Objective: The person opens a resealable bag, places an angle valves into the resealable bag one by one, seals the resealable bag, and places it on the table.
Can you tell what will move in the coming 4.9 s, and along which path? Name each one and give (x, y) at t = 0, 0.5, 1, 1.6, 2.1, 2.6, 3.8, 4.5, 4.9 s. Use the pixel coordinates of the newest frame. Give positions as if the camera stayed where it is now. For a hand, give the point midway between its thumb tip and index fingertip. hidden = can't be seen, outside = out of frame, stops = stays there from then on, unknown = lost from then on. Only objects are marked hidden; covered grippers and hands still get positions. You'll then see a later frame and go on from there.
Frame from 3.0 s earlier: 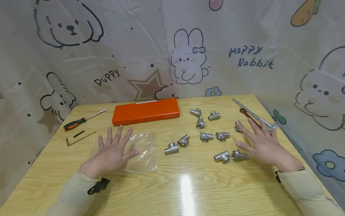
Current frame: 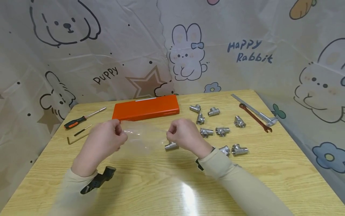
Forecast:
clear resealable plastic bag: (141, 138) (147, 139) (142, 135) (143, 148) (143, 149) (148, 145) (137, 155) (121, 155) (116, 156)
silver angle valve: (171, 146) (171, 146) (171, 146) (171, 146) (171, 146) (171, 146) (171, 146) (162, 146) (157, 147)
left hand: (124, 135) (140, 128) (127, 131) (125, 138) (130, 131) (141, 144) (147, 155) (136, 152) (133, 151)
right hand: (169, 135) (158, 134) (165, 136) (165, 138) (165, 136) (165, 137) (175, 142) (163, 148) (161, 145)

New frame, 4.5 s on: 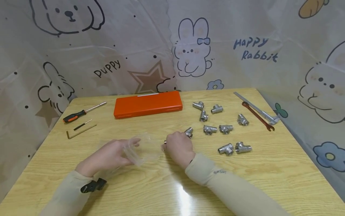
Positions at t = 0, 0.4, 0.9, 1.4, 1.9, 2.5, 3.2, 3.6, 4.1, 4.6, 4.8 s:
clear resealable plastic bag: (135, 153) (133, 152) (138, 150) (142, 153) (141, 155) (140, 155) (147, 155) (147, 155) (146, 155) (145, 155) (143, 155)
silver angle valve: (167, 143) (162, 144) (174, 139) (169, 145) (156, 150) (156, 159) (157, 158) (158, 158) (158, 157) (157, 159) hidden
silver angle valve: (189, 133) (189, 133) (189, 133) (189, 133) (189, 133) (189, 133) (187, 133) (187, 134) (187, 139) (167, 151) (158, 152)
left hand: (140, 149) (137, 148) (141, 147) (154, 148) (159, 154) stops
right hand: (168, 145) (165, 142) (174, 143) (169, 145) (154, 151) (161, 146) (188, 138) (187, 138) (184, 139) (165, 152) (157, 155)

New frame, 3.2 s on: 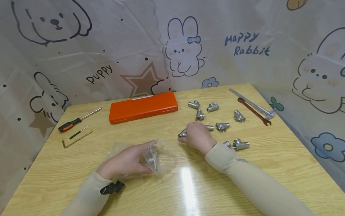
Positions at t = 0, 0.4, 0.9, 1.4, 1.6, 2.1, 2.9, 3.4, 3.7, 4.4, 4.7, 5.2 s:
silver angle valve: (183, 134) (183, 134) (183, 139) (163, 153) (154, 155) (150, 158) hidden hidden hidden hidden hidden hidden
silver angle valve: (209, 128) (209, 128) (209, 128) (209, 128) (209, 128) (209, 128) (209, 128) (202, 128) (197, 133) (181, 144) (156, 155) (154, 161)
right hand: (184, 139) (183, 139) (181, 140) (161, 154) (153, 158) (161, 153) (203, 126) (201, 128) (195, 134) (181, 144) (156, 154) (159, 152)

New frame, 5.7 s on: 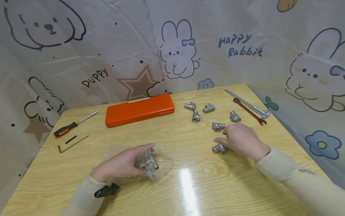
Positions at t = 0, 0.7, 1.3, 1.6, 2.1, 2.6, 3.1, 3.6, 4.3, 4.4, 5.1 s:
silver angle valve: (220, 148) (210, 149) (191, 151) (160, 156) (144, 157) hidden hidden hidden hidden hidden hidden
silver angle valve: (237, 145) (237, 145) (237, 145) (237, 145) (237, 145) (237, 144) (237, 144) (238, 143) (198, 146) (184, 149) (144, 157)
right hand: (218, 141) (209, 151) (187, 151) (158, 158) (142, 160) (206, 136) (235, 146) (237, 147) (198, 146) (185, 149) (143, 164)

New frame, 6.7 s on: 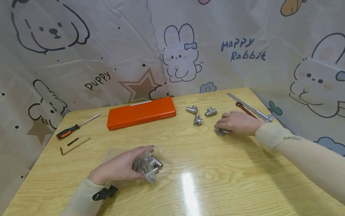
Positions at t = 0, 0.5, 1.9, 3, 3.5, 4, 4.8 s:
silver angle valve: (221, 131) (217, 139) (146, 160) hidden hidden hidden hidden
silver angle valve: (198, 121) (198, 121) (198, 121) (197, 120) (194, 122) (186, 140) (145, 163)
right hand: (219, 129) (215, 138) (146, 162) (196, 119) (192, 124) (183, 139) (142, 169)

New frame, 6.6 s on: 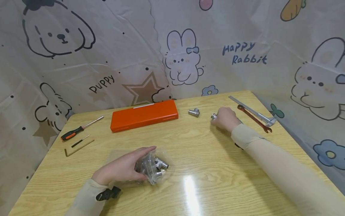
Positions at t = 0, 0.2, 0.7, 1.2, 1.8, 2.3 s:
silver angle valve: (214, 117) (210, 125) (167, 160) (149, 162) hidden hidden
right hand: (214, 122) (208, 127) (169, 158) (147, 163) (181, 131) (194, 108)

